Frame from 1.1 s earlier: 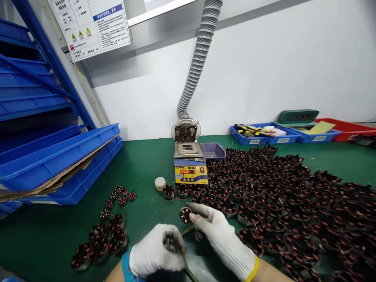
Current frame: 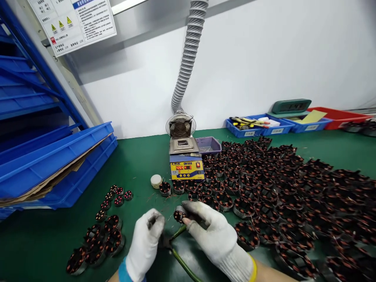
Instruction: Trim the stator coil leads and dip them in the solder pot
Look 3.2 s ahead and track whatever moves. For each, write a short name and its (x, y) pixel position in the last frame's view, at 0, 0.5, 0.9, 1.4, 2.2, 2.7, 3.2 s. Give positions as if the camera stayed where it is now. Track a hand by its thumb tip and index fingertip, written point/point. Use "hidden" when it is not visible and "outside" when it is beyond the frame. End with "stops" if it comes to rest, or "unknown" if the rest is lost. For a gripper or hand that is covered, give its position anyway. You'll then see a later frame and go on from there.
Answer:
small copper-wound stator: (179, 215) (192, 175) (185, 127) (182, 139) (178, 141) (147, 194) (153, 197)
left hand: (166, 215)/(160, 231) (180, 241)/(179, 246) (191, 246)/(189, 244) unknown
right hand: (185, 218)/(180, 207) (192, 175)/(188, 168) (184, 136)/(186, 132) (181, 143)/(183, 138) (178, 140)/(179, 136) unknown

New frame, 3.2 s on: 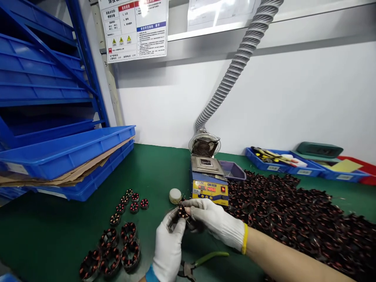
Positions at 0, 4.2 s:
small copper-wound stator: (183, 212) (134, 192)
left hand: (186, 215)/(183, 207) (133, 182)/(132, 184)

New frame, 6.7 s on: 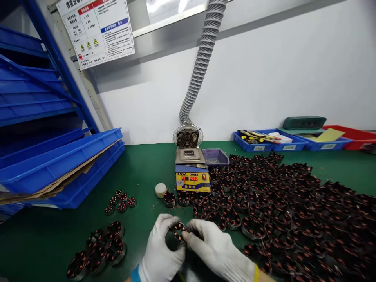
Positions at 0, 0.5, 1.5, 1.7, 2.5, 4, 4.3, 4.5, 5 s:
small copper-wound stator: (179, 232) (177, 229) (182, 234) (185, 246) (177, 231) (183, 225) (185, 222) stops
left hand: (181, 234)/(179, 223) (178, 231)/(177, 222) (181, 235)/(180, 231) (175, 223)/(188, 237) (186, 241)/(179, 228) (186, 241)/(177, 247) (182, 239)/(173, 245) (180, 233)/(172, 246) (173, 231)/(169, 247)
right hand: (184, 231)/(187, 238) (192, 231)/(187, 233) (200, 236)/(200, 245) (198, 244)/(195, 250) (207, 227)/(206, 233) (181, 229)/(183, 221) (183, 226)/(184, 219) (183, 230)/(183, 220) (186, 230)/(184, 219)

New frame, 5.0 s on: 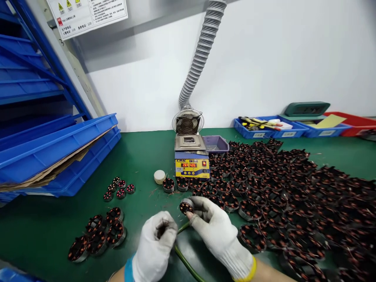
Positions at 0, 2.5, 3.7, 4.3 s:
small copper-wound stator: (186, 206) (191, 127) (182, 153) (192, 137)
right hand: (187, 214)/(184, 204) (187, 133)/(190, 130) (181, 156)/(181, 152) (190, 138)/(192, 136)

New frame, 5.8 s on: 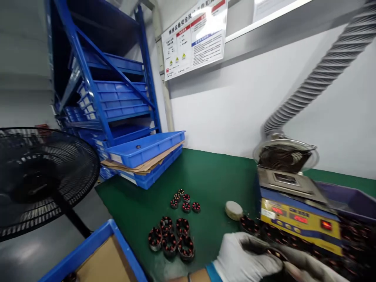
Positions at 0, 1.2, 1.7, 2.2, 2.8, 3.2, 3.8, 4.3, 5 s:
small red-wound stator: (174, 204) (174, 204) (175, 199) (283, 264) (273, 271) (268, 270) (266, 276) (268, 280) outside
left hand: (298, 269)/(273, 253) (143, 143)/(138, 140) (182, 202)/(178, 201) (295, 281)/(272, 246) outside/(281, 259) outside/(270, 251) outside/(277, 266) outside outside

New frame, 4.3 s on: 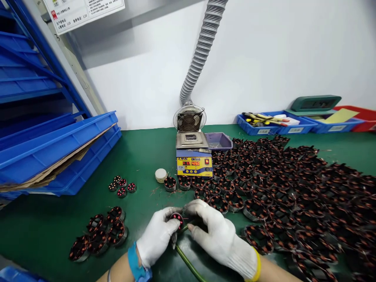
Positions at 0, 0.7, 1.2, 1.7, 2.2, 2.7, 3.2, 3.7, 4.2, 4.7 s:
small red-wound stator: (176, 221) (180, 222) (179, 218) (182, 222) (184, 226) (182, 224) (187, 212) (187, 212) (187, 211) (189, 208)
left hand: (182, 222)/(187, 214) (186, 225)/(186, 219) (186, 217)/(174, 207) (187, 236)/(182, 218) (179, 228)/(185, 218) (186, 229)/(189, 210) (185, 222)/(182, 232) (178, 205)/(171, 223) (178, 233)/(169, 235) (167, 203)/(168, 211)
right hand: (193, 225)/(185, 217) (192, 218)/(188, 226) (194, 219)/(191, 225) (193, 218)/(191, 224) (183, 227)/(181, 221) (181, 224)/(180, 215) (189, 216)/(189, 206) (186, 215)/(188, 206) (186, 214)/(189, 206) (189, 209)/(191, 202)

